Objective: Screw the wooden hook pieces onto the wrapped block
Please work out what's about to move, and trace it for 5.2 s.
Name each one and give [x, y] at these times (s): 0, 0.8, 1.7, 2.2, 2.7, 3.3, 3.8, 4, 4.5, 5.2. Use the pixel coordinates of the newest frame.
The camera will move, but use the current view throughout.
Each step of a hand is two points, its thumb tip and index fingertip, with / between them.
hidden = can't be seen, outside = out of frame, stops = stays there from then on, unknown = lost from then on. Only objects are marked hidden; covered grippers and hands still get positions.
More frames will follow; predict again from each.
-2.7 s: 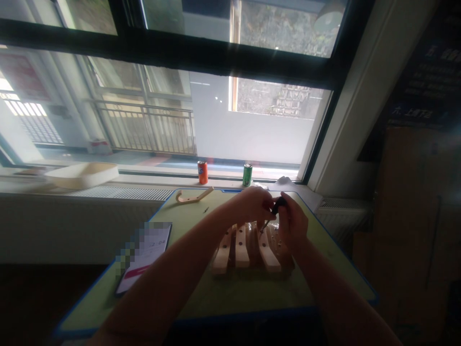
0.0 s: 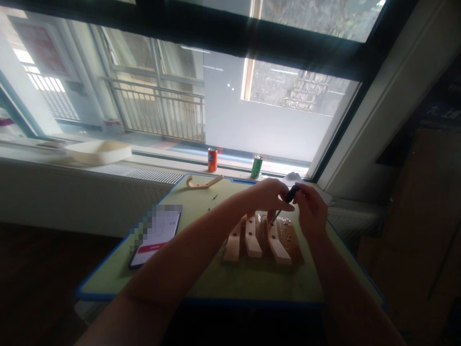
black-handled screwdriver: [287, 200] [285, 201] [284, 202] [285, 202] [285, 202] [286, 204] [283, 204] [283, 204] [281, 190] [283, 197]
left hand: [293, 208]/[289, 204] [289, 208]/[283, 204] [290, 209]/[285, 209] [289, 213]/[283, 209] [288, 211]/[284, 209] [288, 211]/[283, 210] [286, 212]/[280, 209] [286, 212]/[280, 209] [283, 198]/[280, 197] [285, 201]/[283, 198]
right hand: [298, 194]/[297, 185] [295, 198]/[294, 182] [293, 201]/[294, 186] [292, 202]/[291, 187] [293, 202]/[293, 188] [293, 202]/[293, 189] [292, 202]/[292, 189] [291, 203]/[291, 189] [293, 200]/[293, 189] [280, 212]/[277, 210]

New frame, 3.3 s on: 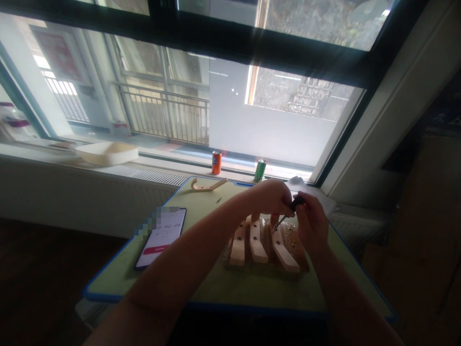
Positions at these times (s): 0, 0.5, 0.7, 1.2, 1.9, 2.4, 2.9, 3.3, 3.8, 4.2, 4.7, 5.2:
black-handled screwdriver: [291, 208] [288, 207] [289, 208] [286, 194] [288, 201] [284, 205] stops
left hand: [293, 215]/[288, 213] [292, 216]/[285, 213] [291, 216]/[285, 212] [289, 202]/[285, 200] [290, 204]/[288, 202] [287, 203]/[288, 203] [286, 203]/[287, 204] [286, 204]/[287, 204] [293, 198]/[286, 196] [290, 196]/[288, 198] [291, 199]/[288, 198] [295, 202]/[292, 195]
right hand: [298, 206]/[298, 192] [297, 206]/[297, 193] [296, 206]/[297, 193] [298, 204]/[298, 192] [284, 215]/[281, 213] [282, 217]/[280, 215] [283, 218]/[280, 214] [282, 218]/[279, 215] [281, 218]/[280, 215] [282, 219]/[277, 216] [279, 220]/[280, 220] [280, 222]/[279, 223]

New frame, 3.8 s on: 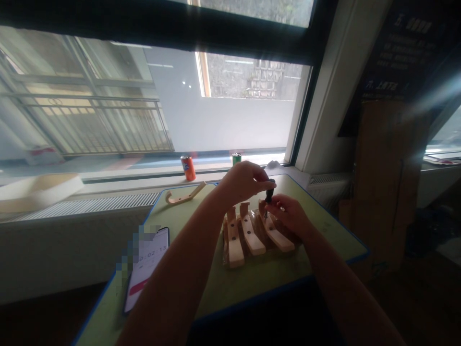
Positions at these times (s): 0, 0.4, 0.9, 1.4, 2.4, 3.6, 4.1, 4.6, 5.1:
right hand: [268, 208]/[267, 205] [269, 208]/[264, 207] [267, 209]/[268, 210] [268, 211]/[268, 212] [267, 210]/[269, 211] [266, 210]/[272, 210] [268, 209]/[266, 209] [267, 209]/[271, 213] [267, 210]/[267, 212]

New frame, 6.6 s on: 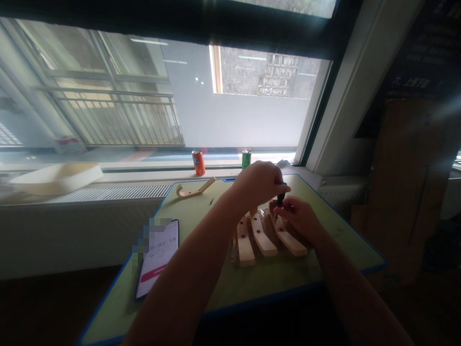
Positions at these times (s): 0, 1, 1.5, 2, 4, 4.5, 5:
black-handled screwdriver: [280, 199] [278, 200] [279, 198] [281, 199] [303, 185] [301, 188] [300, 188]
right hand: [277, 210]/[284, 213] [276, 211]/[281, 212] [276, 211]/[282, 212] [277, 210]/[282, 214] [298, 189]/[295, 197] stops

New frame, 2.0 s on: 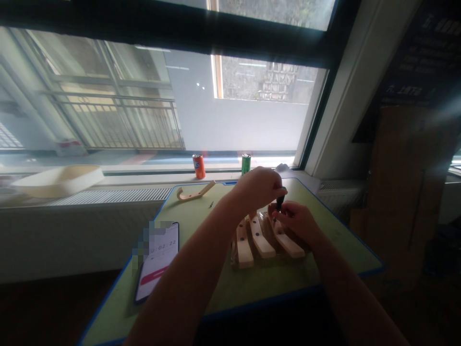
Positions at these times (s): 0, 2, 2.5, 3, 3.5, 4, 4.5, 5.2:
black-handled screwdriver: [279, 203] [301, 189] [299, 192] [299, 192] [288, 191] stops
small dark screw: [211, 205] hidden hidden hidden [265, 174] [270, 191] [257, 192] [282, 231]
right hand: [276, 213]/[281, 217] [297, 193]/[294, 201] [296, 195]/[292, 201] [296, 195]/[293, 201] [289, 200]/[288, 206] [290, 199]/[290, 207] [291, 197]/[289, 202] [290, 198]/[288, 203]

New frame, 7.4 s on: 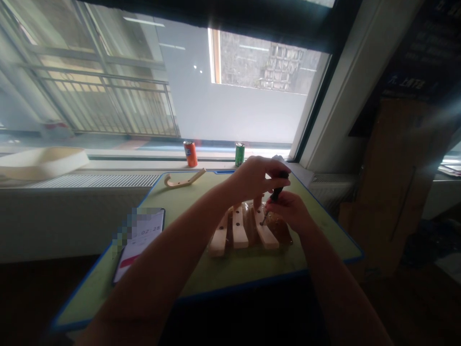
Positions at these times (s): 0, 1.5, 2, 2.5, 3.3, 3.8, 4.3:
black-handled screwdriver: [276, 193] [275, 197] [273, 197] [269, 199] stops
left hand: [287, 184]/[291, 174] [287, 186]/[292, 177] [284, 187]/[287, 179] [279, 191]/[282, 185] [276, 189]/[273, 184] [272, 191]/[282, 186] [274, 189]/[267, 186]
right hand: [266, 208]/[268, 203] [267, 210]/[268, 205] [264, 213]/[264, 208] [261, 216]/[261, 210] [264, 215]/[260, 211] [264, 216]/[261, 211] [261, 218]/[261, 212]

